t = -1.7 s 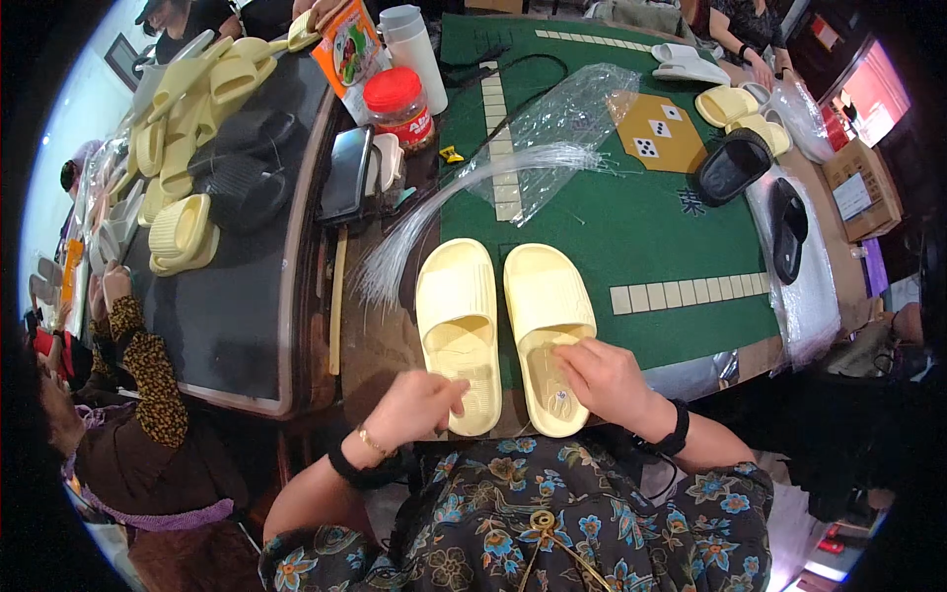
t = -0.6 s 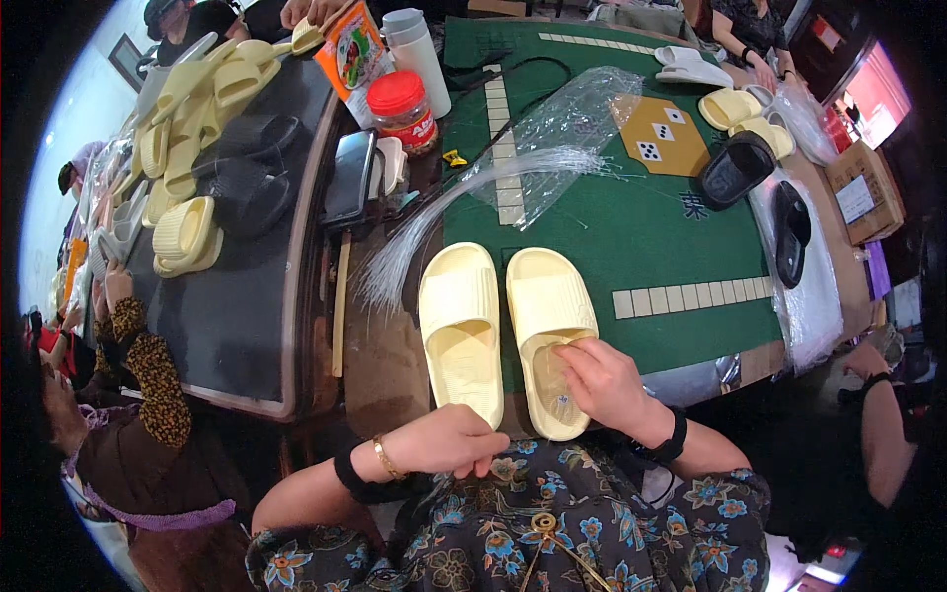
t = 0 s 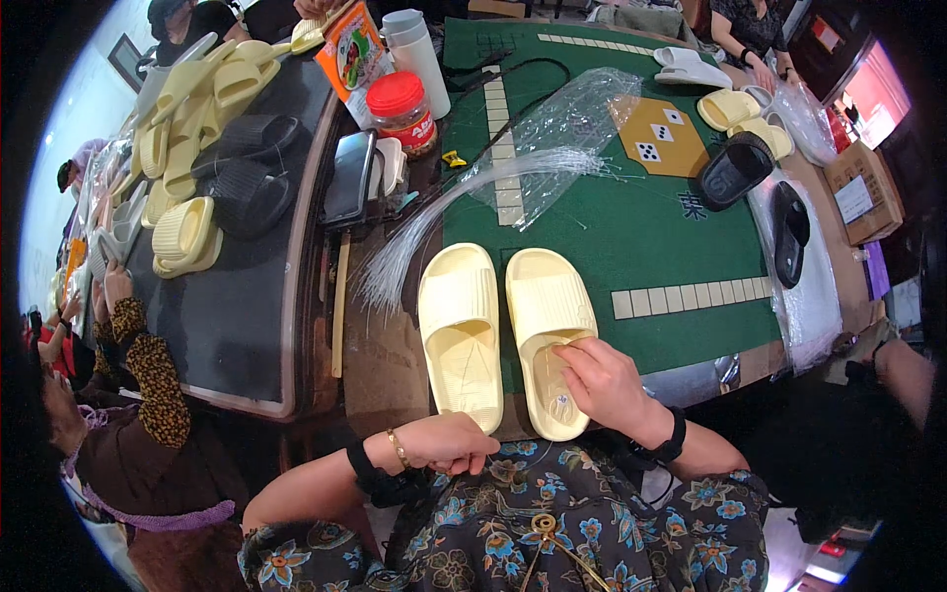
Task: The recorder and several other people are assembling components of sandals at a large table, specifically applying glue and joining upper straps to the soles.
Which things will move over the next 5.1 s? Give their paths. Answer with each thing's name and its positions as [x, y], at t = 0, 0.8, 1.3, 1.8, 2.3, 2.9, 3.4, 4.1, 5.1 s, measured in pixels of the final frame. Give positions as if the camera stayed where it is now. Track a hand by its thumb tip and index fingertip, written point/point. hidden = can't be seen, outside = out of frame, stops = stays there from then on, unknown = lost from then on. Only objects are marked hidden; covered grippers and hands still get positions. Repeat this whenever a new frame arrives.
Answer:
thin clear plastic tie: [488, 352] [519, 355] [534, 352] [556, 320] [548, 309] [545, 303] [508, 312] [503, 306] [506, 257]
left hand: [500, 444]/[474, 471] [498, 398]/[489, 374] [507, 375]/[495, 375] [502, 364]/[491, 370] [520, 357]/[507, 363] [521, 359]/[510, 358] [429, 267]/[422, 264] [432, 256]/[428, 252] [497, 262]/[495, 258]
right hand: [570, 372]/[562, 353] [566, 383]/[564, 344] [581, 374]/[577, 356] [615, 293]/[612, 281] [577, 261]/[582, 262] [574, 254]/[581, 254] [570, 248]/[581, 251] [545, 223]/[543, 233] [523, 258]/[516, 253]

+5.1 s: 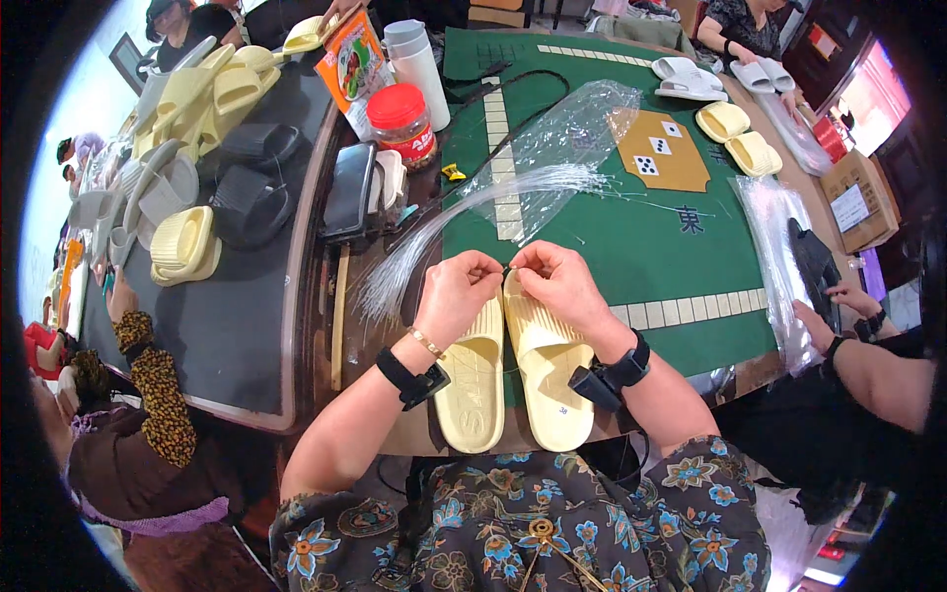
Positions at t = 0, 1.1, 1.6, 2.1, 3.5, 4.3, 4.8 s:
pale yellow slide sandal with sticker: [552, 357] [552, 357] [552, 357] [552, 357] [552, 357] [552, 357] [532, 323]
left hand: [496, 276]/[494, 273] [495, 280]/[492, 271] [502, 285]/[497, 257] [503, 275]/[500, 261] [362, 179]/[339, 164] [670, 41]/[698, 98] unknown
right hand: [521, 273]/[515, 268] [515, 275]/[511, 271] [519, 284]/[518, 284] [521, 279]/[521, 280] [501, 285]/[498, 280] [531, 394]/[556, 387] [488, 356]/[518, 359]

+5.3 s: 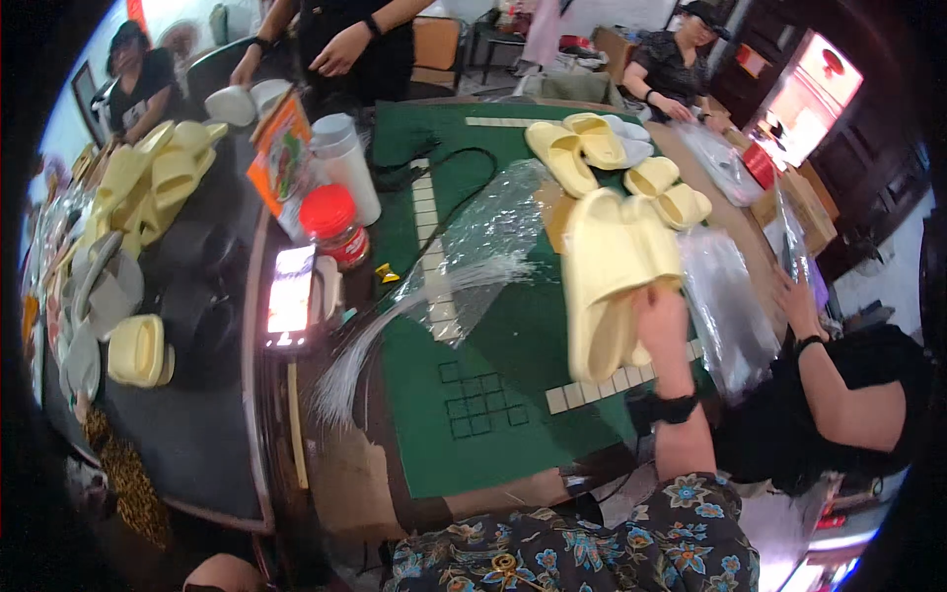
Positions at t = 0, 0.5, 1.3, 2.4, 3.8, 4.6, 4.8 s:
pale yellow slide sandal: [596, 284] [638, 261] stops
pale yellow slide sandal with sticker: [648, 269] [679, 273] stops
left hand: [231, 544]/[256, 533] [287, 325]/[301, 382] [290, 316]/[300, 356] [280, 323]/[272, 299] [286, 317]/[286, 284] stops
right hand: [637, 296]/[644, 300] [575, 351]/[591, 360] stops

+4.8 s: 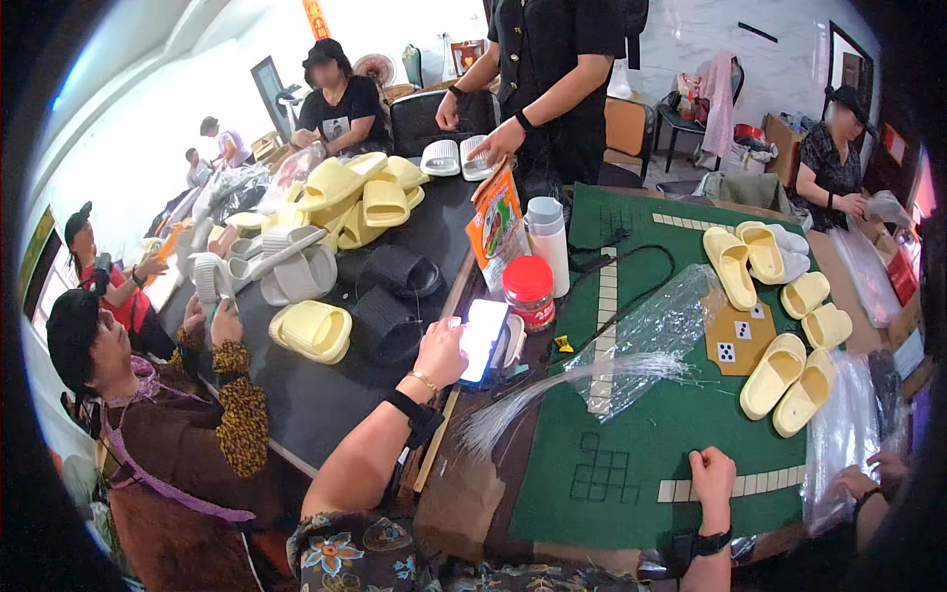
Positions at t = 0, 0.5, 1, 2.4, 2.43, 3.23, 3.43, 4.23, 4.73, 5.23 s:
pale yellow ribbed slide sandal: [308, 329] [308, 329] [308, 329] [421, 420] [444, 435] [598, 497] stops
pale yellow ribbed slide sandal with sticker: [331, 348] [331, 348] [331, 348] [395, 331] [420, 336] [645, 430] stops
left hand: [458, 351]/[464, 328] [458, 357]/[475, 332] [435, 345]/[446, 318] [384, 450]/[369, 419] [412, 466]/[399, 432] [466, 343]/[477, 320] [474, 345]/[485, 324] [463, 344]/[478, 315] [453, 349]/[466, 317] [453, 350]/[465, 319]

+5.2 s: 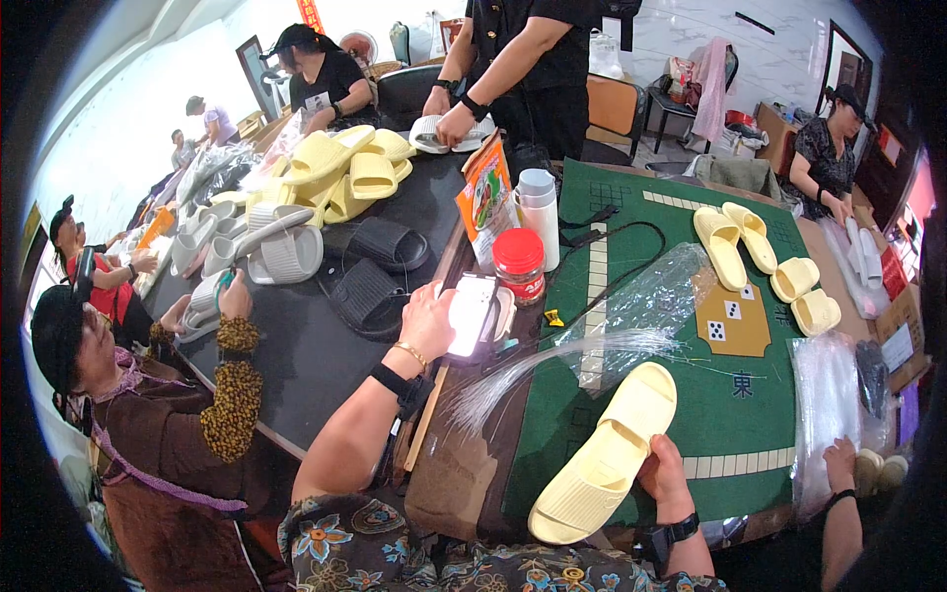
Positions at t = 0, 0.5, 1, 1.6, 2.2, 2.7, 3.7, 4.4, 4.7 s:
pale yellow ribbed slide sandal: [593, 473] [597, 472] [590, 439] [495, 469] [533, 460] stops
pale yellow ribbed slide sandal with sticker: [642, 406] [648, 405] [668, 403] [657, 465] [593, 472] stops
thin clear plastic tie: hidden hidden hidden hidden hidden hidden hidden [678, 360] [607, 430]
left hand: [442, 324]/[454, 292] [496, 365]/[497, 338] [540, 459]/[543, 448] [477, 406]/[488, 378] [545, 466]/[537, 428] [547, 424]/[544, 391] [553, 374]/[569, 355] [562, 385]/[574, 364] [595, 408]/[597, 407]

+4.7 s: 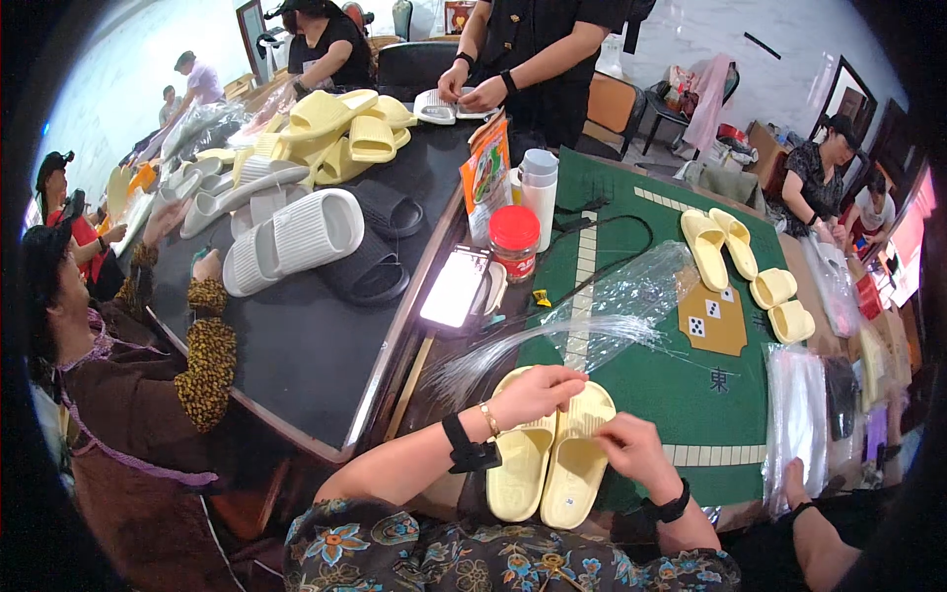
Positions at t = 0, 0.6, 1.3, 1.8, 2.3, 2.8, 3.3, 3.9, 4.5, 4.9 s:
thin clear plastic tie: [592, 410] [579, 437] [523, 518] [533, 485] [541, 447] [551, 447] [557, 443] [558, 421] [559, 418] [565, 413]
left hand: [583, 386]/[583, 387] [563, 427]/[578, 432] [497, 501]/[482, 514] [507, 484]/[491, 502] [515, 449]/[502, 464] [531, 464]/[510, 458] [542, 455]/[533, 451] [515, 376]/[494, 378] [514, 373]/[509, 377] [529, 371]/[530, 366]
right hand: [601, 435]/[603, 430] [586, 451]/[582, 443] [566, 515]/[563, 509] [566, 491]/[568, 487] [572, 464]/[567, 448] [578, 466]/[573, 448] [585, 468]/[576, 454] [612, 389]/[617, 376] [606, 388]/[609, 379] [608, 383]/[606, 377]

